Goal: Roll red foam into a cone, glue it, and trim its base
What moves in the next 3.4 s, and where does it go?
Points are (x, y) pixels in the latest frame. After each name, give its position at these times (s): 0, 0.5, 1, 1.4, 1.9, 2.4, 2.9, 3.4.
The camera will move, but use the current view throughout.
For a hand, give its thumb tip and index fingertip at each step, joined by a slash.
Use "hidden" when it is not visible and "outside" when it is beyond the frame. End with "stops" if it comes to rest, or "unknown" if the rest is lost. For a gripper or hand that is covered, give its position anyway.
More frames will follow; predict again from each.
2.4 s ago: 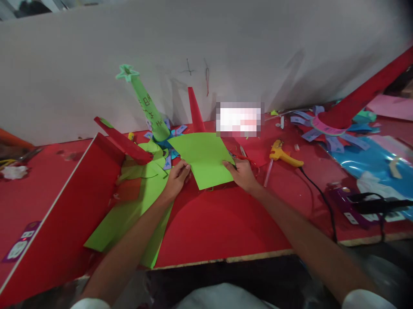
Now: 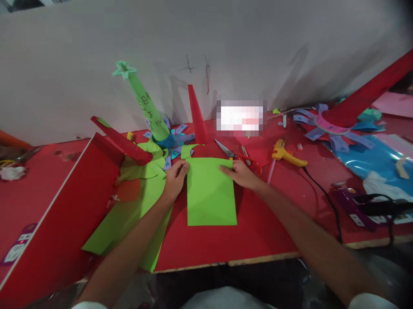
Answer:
green foam sheet: (211, 191) (213, 166) (207, 165) (209, 168) (210, 174) stops
left hand: (188, 163)/(187, 165) (202, 177)/(202, 175) (198, 170)/(196, 164) (198, 169)/(193, 169) (193, 166)/(193, 160) (192, 166)/(191, 163) stops

